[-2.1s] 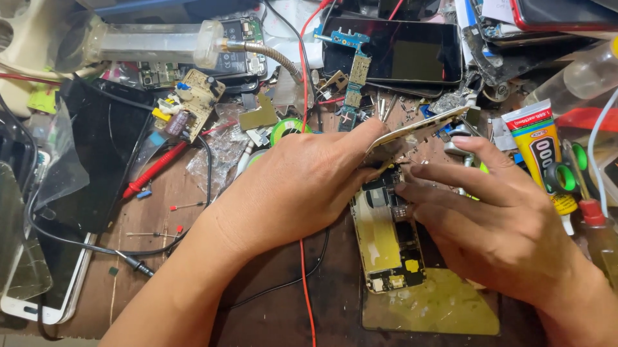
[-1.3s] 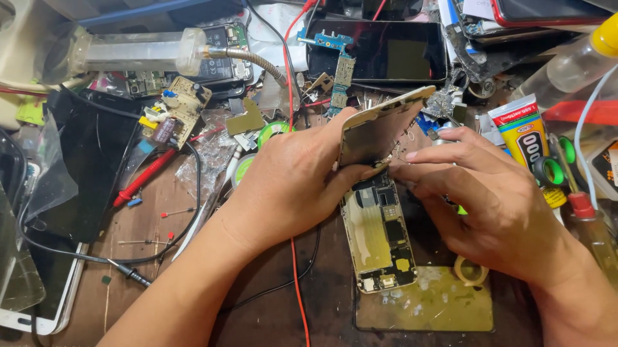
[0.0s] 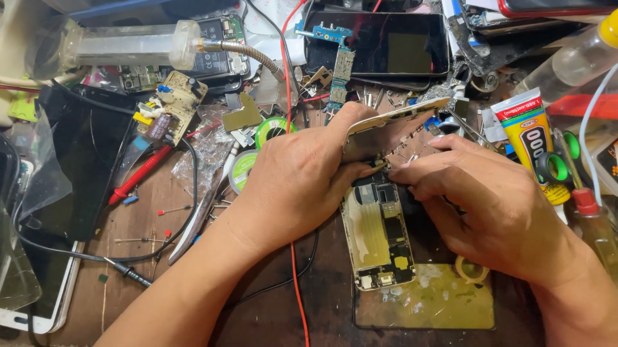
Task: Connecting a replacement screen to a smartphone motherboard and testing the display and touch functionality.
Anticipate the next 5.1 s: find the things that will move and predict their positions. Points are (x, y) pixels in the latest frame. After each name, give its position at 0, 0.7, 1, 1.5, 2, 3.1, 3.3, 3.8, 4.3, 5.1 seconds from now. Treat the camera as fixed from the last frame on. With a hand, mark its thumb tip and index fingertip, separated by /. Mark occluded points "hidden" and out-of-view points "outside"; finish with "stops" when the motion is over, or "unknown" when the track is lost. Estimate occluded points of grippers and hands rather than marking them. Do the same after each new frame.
white smartphone screen: (391, 128) (403, 139) (394, 128) (397, 129) (401, 130) (399, 127) (397, 127) (398, 127) (398, 127) (403, 129)
left hand: (363, 167)/(364, 117) (355, 169)/(370, 128) (363, 171)/(365, 121) (362, 172)/(367, 120) (362, 171)/(366, 125) (359, 172)/(366, 126) (364, 170)/(365, 126) (365, 172)/(364, 130) stops
right hand: (423, 184)/(421, 194) (422, 186)/(405, 186) (421, 187)/(402, 184) (413, 208)/(399, 204) (412, 211)/(397, 198) (406, 204)/(414, 199) (425, 192)/(429, 190) (416, 199)/(402, 196) (415, 202)/(395, 194) (412, 204)/(396, 200)

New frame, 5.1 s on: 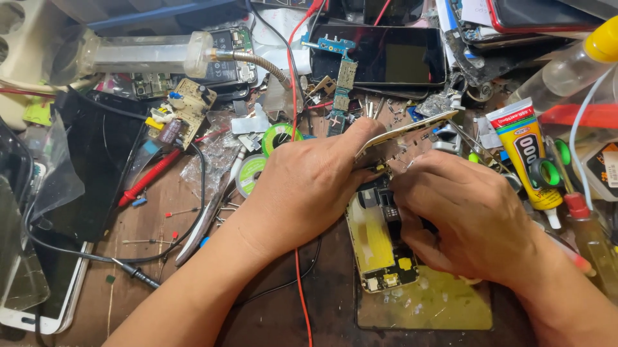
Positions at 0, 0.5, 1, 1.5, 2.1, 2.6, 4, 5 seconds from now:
white smartphone screen: (404, 135) (385, 140) (399, 198) (408, 229) (394, 231) (400, 227) (424, 190) (398, 175)
gold smartphone body with motherboard: (380, 233) (380, 233) (380, 233) (368, 255) (372, 259) (402, 258) (405, 222) (389, 205)
left hand: (365, 171)/(369, 139) (369, 172)/(369, 135) (355, 193)/(390, 168) (354, 254)/(402, 169) (371, 243)/(403, 185) (395, 251)/(380, 181) (408, 174)/(422, 131) (410, 184)/(404, 141)
right hand: (413, 205)/(398, 201) (421, 210)/(409, 202) (421, 214)/(474, 164) (438, 230)/(419, 208) (439, 252)/(399, 194) (395, 290)/(408, 186) (411, 239)/(424, 147) (412, 227)/(428, 138)

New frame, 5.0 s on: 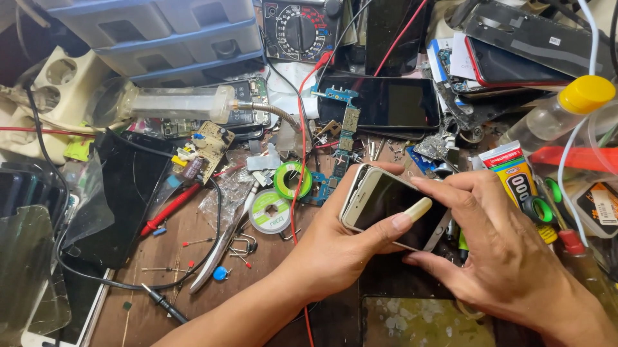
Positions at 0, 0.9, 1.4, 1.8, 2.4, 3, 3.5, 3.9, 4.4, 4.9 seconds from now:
white smartphone screen: (396, 209) (399, 206) (398, 207) (387, 208) (390, 212) (390, 214) (388, 211) (395, 218) (387, 216) (384, 200)
gold smartphone body with motherboard: (388, 237) (384, 235) (385, 237) (383, 241) (384, 249) (385, 247) (383, 246) hidden hidden hidden
left hand: (406, 219)/(400, 179) (419, 236)/(397, 171) (417, 229)/(395, 169) (409, 224)/(395, 179) (405, 210)/(400, 186) (386, 194)/(397, 167) (378, 192)/(398, 171) (372, 193)/(403, 168) (365, 185)/(392, 160) (365, 183)/(383, 144)
right hand: (411, 259)/(422, 176) (424, 248)/(423, 177) (423, 252)/(405, 196) (411, 259)/(397, 206) (405, 259)/(397, 213) (401, 261)/(386, 203) (399, 265)/(387, 202) (474, 208)/(465, 241) (447, 209)/(459, 246) (425, 229)/(432, 191)

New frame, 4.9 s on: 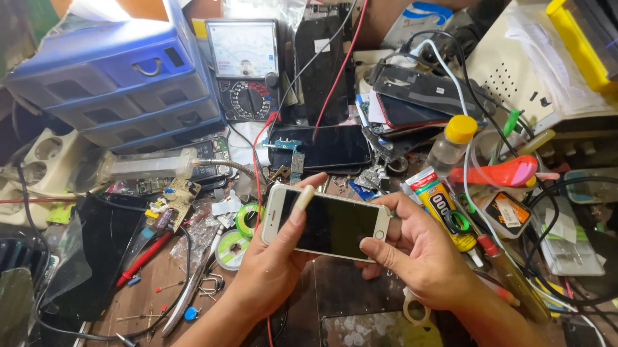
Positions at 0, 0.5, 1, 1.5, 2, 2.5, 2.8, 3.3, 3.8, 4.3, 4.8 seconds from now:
white smartphone screen: (326, 224) (339, 220) (347, 223) (342, 220) (340, 235) (354, 223) (331, 230) (313, 212) (314, 212) (330, 217) (338, 219)
gold smartphone body with motherboard: hidden hidden hidden (345, 242) (334, 253) (348, 239) (325, 254) (312, 223) (314, 230) (334, 241) (342, 249)
left hand: (302, 210)/(319, 178) (315, 212)/(322, 199) (328, 223)/(321, 208) (313, 207)/(318, 204) (332, 216)/(331, 228) (340, 241)/(345, 204) (350, 266)/(338, 205) (297, 197)/(294, 174) (306, 219)/(287, 190) (331, 248)/(299, 203) (345, 255)/(307, 203)
right hand: (365, 244)/(369, 212) (383, 231)/(380, 217) (380, 240)/(379, 231) (356, 252)/(369, 194) (348, 250)/(338, 238) (371, 252)/(368, 233) (351, 264)/(345, 247) (376, 248)/(358, 233) (367, 250)/(356, 198) (367, 237)/(361, 184) (385, 229)/(370, 177)

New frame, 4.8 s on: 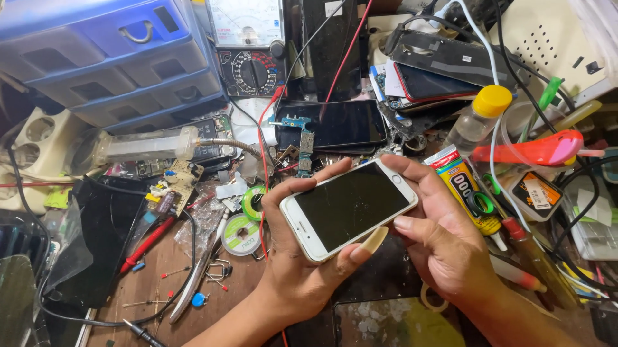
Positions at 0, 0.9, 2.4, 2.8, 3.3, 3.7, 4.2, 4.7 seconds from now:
white smartphone screen: (349, 208) (342, 207) (324, 231) (335, 244) (336, 221) (339, 223) (339, 219) (340, 218)
gold smartphone body with motherboard: (353, 241) (343, 238) (315, 258) (324, 269) (334, 244) stops
left hand: (358, 251)/(315, 191) (325, 232)/(306, 181) (281, 226)/(313, 183) (294, 230)/(329, 184) (333, 239)/(315, 190) (346, 262)/(327, 195) (344, 258)/(331, 188) (332, 255)/(308, 157)
right hand: (401, 219)/(384, 161) (422, 231)/(382, 167) (404, 250)/(388, 220) (400, 266)/(385, 236) (374, 267)/(354, 210) (381, 272)/(355, 219) (380, 268)/(354, 222) (374, 263)/(353, 216)

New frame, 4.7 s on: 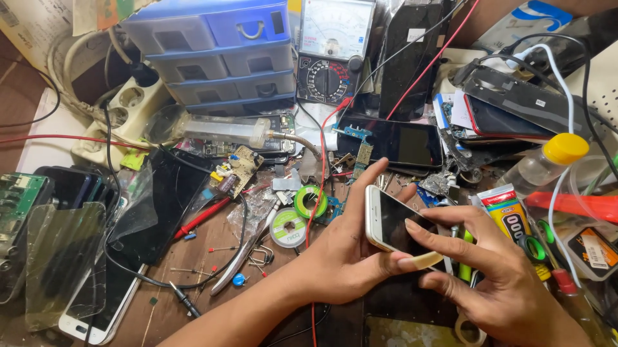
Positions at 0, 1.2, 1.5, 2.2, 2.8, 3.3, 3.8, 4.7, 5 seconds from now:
white smartphone screen: (404, 227) (408, 219) (410, 216) (412, 228) (414, 216) (423, 223) (417, 226) (408, 216) (400, 214)
gold smartphone body with motherboard: (396, 251) hidden hidden (398, 253) (418, 198) (423, 227) (417, 229) (412, 195) (394, 242)
left hand: (405, 257)/(384, 163) (384, 205)/(405, 188) (373, 196)/(393, 178) (379, 205)/(392, 206) (376, 198)/(384, 201) (396, 221)/(404, 214) (399, 225)/(403, 222) (371, 190)/(379, 175) (368, 192)/(360, 163)
right hand: (424, 278)/(413, 228) (420, 250)/(412, 222) (430, 268)/(433, 212) (445, 268)/(407, 244) (470, 246)/(476, 202) (458, 239)/(456, 225) (450, 242)/(444, 230) (454, 232)/(454, 226) (447, 249)/(427, 228)

